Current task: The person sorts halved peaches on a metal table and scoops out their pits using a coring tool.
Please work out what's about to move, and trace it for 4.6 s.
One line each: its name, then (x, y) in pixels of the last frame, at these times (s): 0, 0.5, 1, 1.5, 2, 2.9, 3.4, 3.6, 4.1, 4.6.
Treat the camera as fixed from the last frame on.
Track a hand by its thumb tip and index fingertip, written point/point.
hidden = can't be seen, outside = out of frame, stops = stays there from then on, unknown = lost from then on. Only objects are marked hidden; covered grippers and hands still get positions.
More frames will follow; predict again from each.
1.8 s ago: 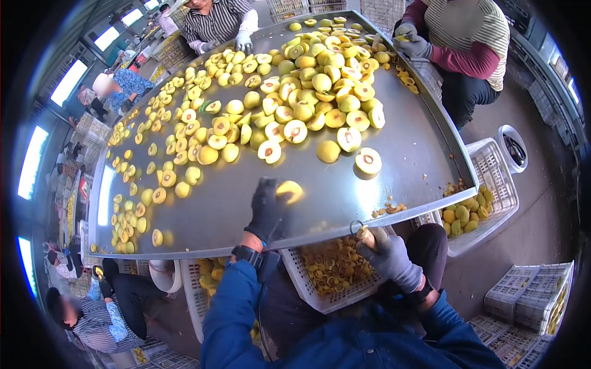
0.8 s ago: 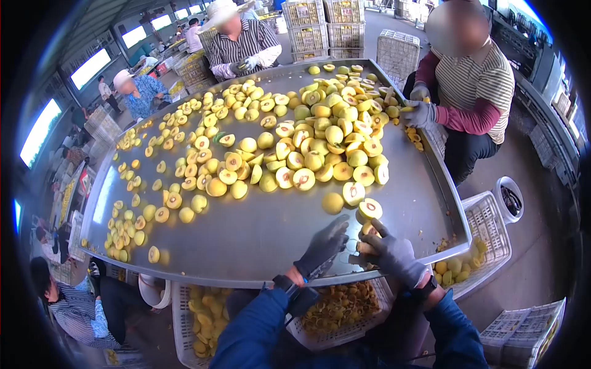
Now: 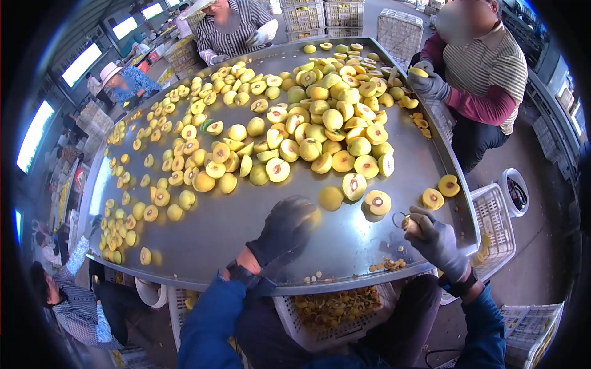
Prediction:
wooden-handled coring tool: (411, 226) (253, 220) (235, 222) (230, 221) (232, 217) (254, 226) (247, 228) (248, 231) (213, 227) (212, 225)
yellow peach half with pit: hidden hidden hidden hidden hidden (280, 203) (269, 205) (275, 206) (315, 220) (315, 220)
yellow peach half with pit: hidden hidden hidden hidden (288, 157) (277, 177) (283, 172) (284, 172) hidden hidden
left hand: (309, 225)/(313, 205) (231, 211)/(252, 206) (214, 213)/(232, 205) (206, 213)/(225, 204) (213, 207)/(232, 200) (266, 231)/(258, 213) (251, 226)/(252, 223) (249, 227)/(249, 220) (206, 214)/(214, 207) (203, 210)/(214, 204)
right hand: (411, 234)/(415, 213) (296, 166)/(291, 151) (299, 182)/(297, 162) (352, 161)/(346, 138) (280, 156)/(291, 149) (286, 160)/(280, 187) (290, 172)/(290, 178) (279, 183)/(287, 162) (249, 152)/(246, 138) (242, 123)/(241, 124)

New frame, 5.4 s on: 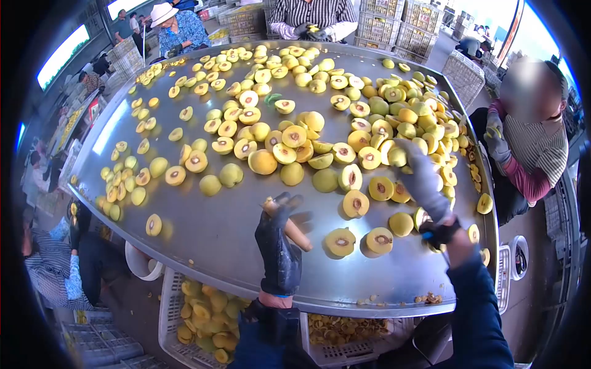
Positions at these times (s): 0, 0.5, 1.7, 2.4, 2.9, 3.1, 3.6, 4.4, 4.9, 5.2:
wooden-handled coring tool: (292, 229) (267, 230) (266, 230) (297, 226) (306, 224) (300, 225) (274, 225) (302, 228) (299, 226) (298, 221)
orange-yellow peach half: (262, 161) (274, 175) hidden hidden hidden hidden hidden hidden hidden hidden
left hand: (281, 208)/(291, 197) (250, 214)/(263, 200) (249, 214)/(262, 199) (298, 212)/(292, 196) (317, 225)/(299, 196) (310, 222)/(299, 196) (264, 210)/(268, 196) (313, 224)/(297, 197) (295, 214)/(298, 198) (297, 206)/(303, 196)
right hand: (395, 165)/(398, 141) (278, 191)/(271, 163) (326, 227)/(319, 211) (372, 145)/(376, 127) (365, 225)/(358, 206) (384, 207)/(381, 186) (399, 250)/(405, 223) (404, 217)/(402, 205) (371, 162)/(369, 148) (292, 151)/(286, 129)

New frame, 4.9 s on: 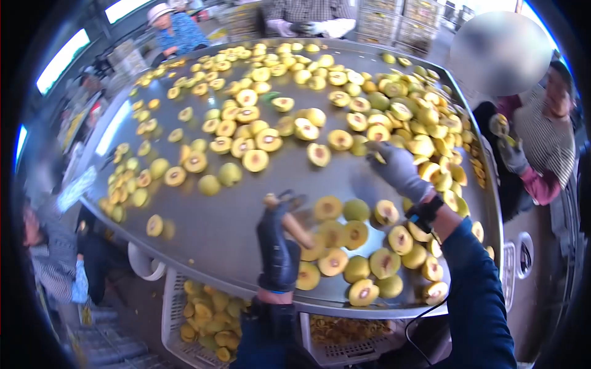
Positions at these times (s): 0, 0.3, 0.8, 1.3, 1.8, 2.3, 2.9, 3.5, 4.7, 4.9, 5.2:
wooden-handled coring tool: (294, 226) (292, 221) (247, 209) (233, 215) (256, 213) (200, 252) (187, 271) (247, 270) (278, 231) (272, 230) (271, 231)
yellow peach half with pit: hidden (185, 158) (185, 158) (185, 158) (185, 158) (185, 158) (154, 165) (428, 182) hidden hidden hidden
left hand: (288, 213)/(293, 197) (291, 206)/(297, 196) (259, 210)/(254, 194) (245, 213)/(236, 196) (268, 213)/(266, 193) (211, 243)/(211, 223) (179, 259)/(192, 243) (221, 255)/(237, 236) (264, 212)/(270, 202) (257, 214)/(262, 202) (258, 213)/(265, 202)
right hand: (369, 159)/(367, 145) (288, 149)/(282, 127) (232, 162)/(225, 153) (199, 175)/(193, 164) (462, 184)/(465, 167) (194, 157)/(185, 146) (138, 158)/(141, 161) (440, 180)/(438, 166) (351, 121)/(352, 106) (333, 116)/(334, 103) (300, 130)/(292, 120)

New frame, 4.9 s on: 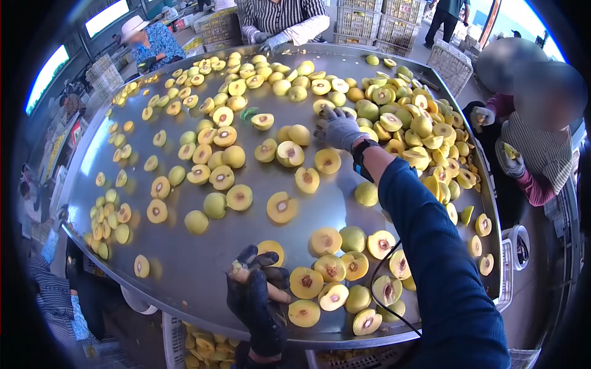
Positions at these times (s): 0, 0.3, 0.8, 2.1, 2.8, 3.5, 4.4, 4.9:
wooden-handled coring tool: (266, 286) (265, 288) (275, 289) (299, 291) (307, 293) (323, 301) (305, 290) (292, 289)
left hand: (247, 272)/(251, 254) (248, 272)/(254, 254) (261, 271)/(264, 252) (286, 273)/(290, 253) (294, 277)/(300, 257) (321, 287)/(321, 264) (306, 283)/(304, 255) (298, 279)/(289, 253)
right hand: (319, 132)/(319, 117) (285, 155)/(274, 143) (352, 148)/(353, 133) (403, 169)/(411, 159) (419, 237)/(423, 213) (405, 242)/(411, 214) (470, 227)/(477, 206) (447, 255)/(454, 227)

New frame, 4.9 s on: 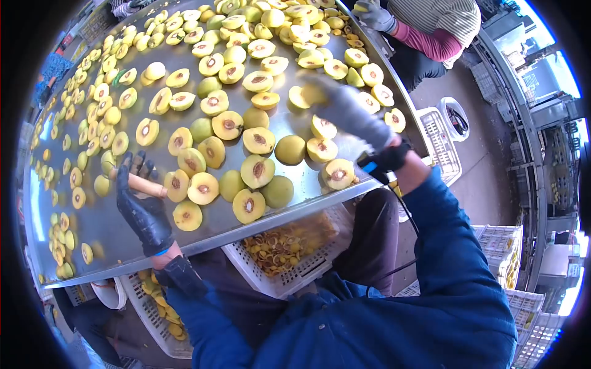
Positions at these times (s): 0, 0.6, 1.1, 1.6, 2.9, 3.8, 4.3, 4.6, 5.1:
wooden-handled coring tool: (143, 185) (149, 184) (121, 204) (119, 210) (113, 216) (129, 196) (149, 183) (164, 178) (161, 175)
yellow peach half with pit: hidden hidden hidden hidden (154, 147) (148, 130) (160, 146) (185, 148) hidden
left hand: (140, 172)/(130, 155) (128, 173)/(131, 153) (96, 200)/(104, 183) (95, 206)/(100, 188) (92, 216)/(99, 197) (109, 178)/(123, 164) (147, 164)/(155, 157) (168, 167)/(178, 164) (185, 163)/(193, 151)
right hand: (311, 108)/(304, 76) (305, 186)/(303, 156) (309, 146)/(302, 112) (210, 182)/(194, 151) (277, 86)/(271, 55) (159, 148)/(124, 105) (168, 179)/(133, 116) (193, 185)/(163, 114) (362, 140)/(373, 109)

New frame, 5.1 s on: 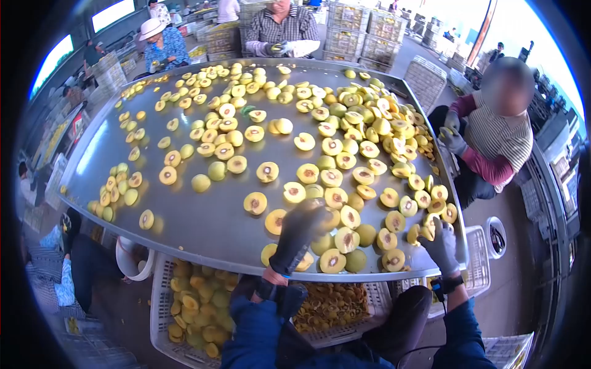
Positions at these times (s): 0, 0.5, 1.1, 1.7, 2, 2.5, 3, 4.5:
wooden-handled coring tool: (297, 209) (291, 206) (286, 196) (308, 230) (329, 292) (389, 334) (372, 331) (370, 349)
yellow peach half: hidden hidden hidden (321, 219) (330, 267) (341, 339) (364, 339) (378, 339)
left hand: (320, 211)/(322, 205) (301, 205)/(300, 199) (292, 195)/(292, 189) (291, 217)/(311, 212) (322, 299)/(325, 282) (340, 346)/(340, 328) (362, 346)/(365, 329) (372, 329)/(384, 320)
right hand: (422, 240)/(435, 218) (286, 137)/(285, 121) (292, 183)/(281, 170) (322, 209)/(316, 189) (328, 308)/(329, 291) (394, 337)/(376, 329) (366, 345)/(356, 334) (370, 363)/(360, 360)

